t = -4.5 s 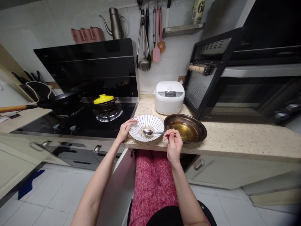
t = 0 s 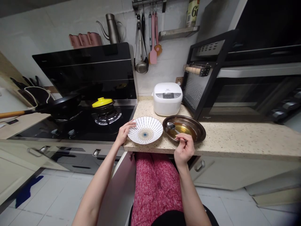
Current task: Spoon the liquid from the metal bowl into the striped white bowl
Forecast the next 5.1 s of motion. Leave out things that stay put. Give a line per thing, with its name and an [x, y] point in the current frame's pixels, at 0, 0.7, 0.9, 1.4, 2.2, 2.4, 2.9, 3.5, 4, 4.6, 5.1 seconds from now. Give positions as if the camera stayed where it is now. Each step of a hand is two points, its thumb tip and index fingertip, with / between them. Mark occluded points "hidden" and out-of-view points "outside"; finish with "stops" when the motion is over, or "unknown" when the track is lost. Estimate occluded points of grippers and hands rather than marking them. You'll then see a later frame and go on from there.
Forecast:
metal spoon: [175, 130] [164, 131] [159, 133] [156, 135] [151, 137] [154, 136] [159, 133] [175, 129] [174, 131] [167, 132] [156, 135]
right hand: [182, 138]/[178, 137] [175, 140]/[169, 141] [167, 138]/[163, 139] [162, 137]/[157, 139] [166, 135]/[162, 138] [169, 136]/[165, 138] [175, 136]/[170, 138] [192, 135]/[186, 136] [176, 139]/[171, 139] [179, 140]/[173, 140] [163, 137]/[159, 139]

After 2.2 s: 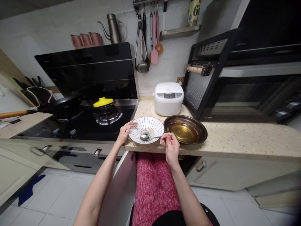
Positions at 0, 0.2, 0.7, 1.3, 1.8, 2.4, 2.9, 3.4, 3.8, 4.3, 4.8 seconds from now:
metal spoon: [152, 137] [155, 136] [161, 133] [177, 129] [176, 131] [168, 132] [158, 135] [153, 138] [152, 137] [161, 132] [173, 130]
right hand: [167, 135]/[164, 138] [171, 136]/[167, 138] [177, 136]/[172, 138] [193, 135]/[187, 136] [178, 139]/[173, 139] [180, 140]/[175, 140] [164, 137]/[160, 139] [164, 136]/[160, 139] [167, 135]/[163, 139] [177, 135]/[172, 137] [190, 135]/[184, 136]

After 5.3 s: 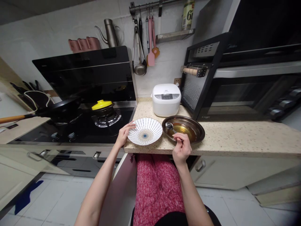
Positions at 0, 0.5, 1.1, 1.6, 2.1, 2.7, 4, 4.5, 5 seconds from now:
metal spoon: [173, 131] [172, 131] [155, 135] [155, 136] [150, 139] [155, 136] [172, 130] [165, 131] [157, 135]
right hand: [179, 139]/[174, 137] [176, 139]/[170, 138] [164, 139]/[159, 140] [162, 138]/[157, 140] [162, 136]/[159, 140] [170, 136]/[166, 138] [173, 140]/[167, 139] [179, 139]/[173, 140] [163, 137]/[159, 139]

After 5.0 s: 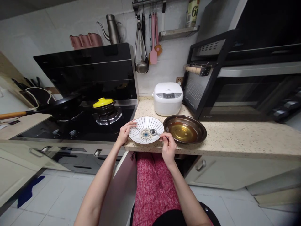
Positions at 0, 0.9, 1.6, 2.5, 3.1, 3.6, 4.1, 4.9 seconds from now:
metal spoon: [158, 134] [152, 137] [165, 131] [174, 129] [164, 131] [157, 134] [152, 137] [154, 134]
right hand: [164, 136]/[160, 138] [166, 135]/[162, 138] [182, 135]/[177, 136] [176, 139]/[170, 138] [175, 138]/[170, 139] [163, 137]/[158, 138] [163, 136]/[159, 139] [170, 135]/[166, 137]

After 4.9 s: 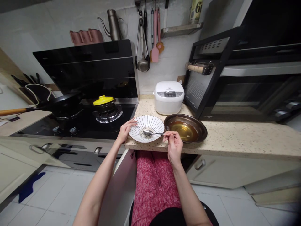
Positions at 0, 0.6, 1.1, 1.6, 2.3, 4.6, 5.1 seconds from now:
metal spoon: [155, 133] [162, 131] [179, 129] [175, 131] [175, 131] hidden hidden
right hand: [171, 134]/[167, 136] [178, 135]/[173, 136] [189, 136]/[183, 135] [176, 139]/[169, 136] [175, 142]/[167, 141] unknown

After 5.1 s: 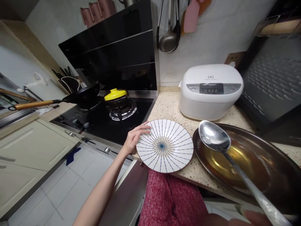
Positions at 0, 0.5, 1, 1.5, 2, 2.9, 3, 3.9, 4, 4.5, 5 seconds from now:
metal spoon: hidden hidden [175, 160] [173, 156] [173, 159] [170, 160] [170, 161] [213, 167] [222, 170] [234, 175] [228, 177]

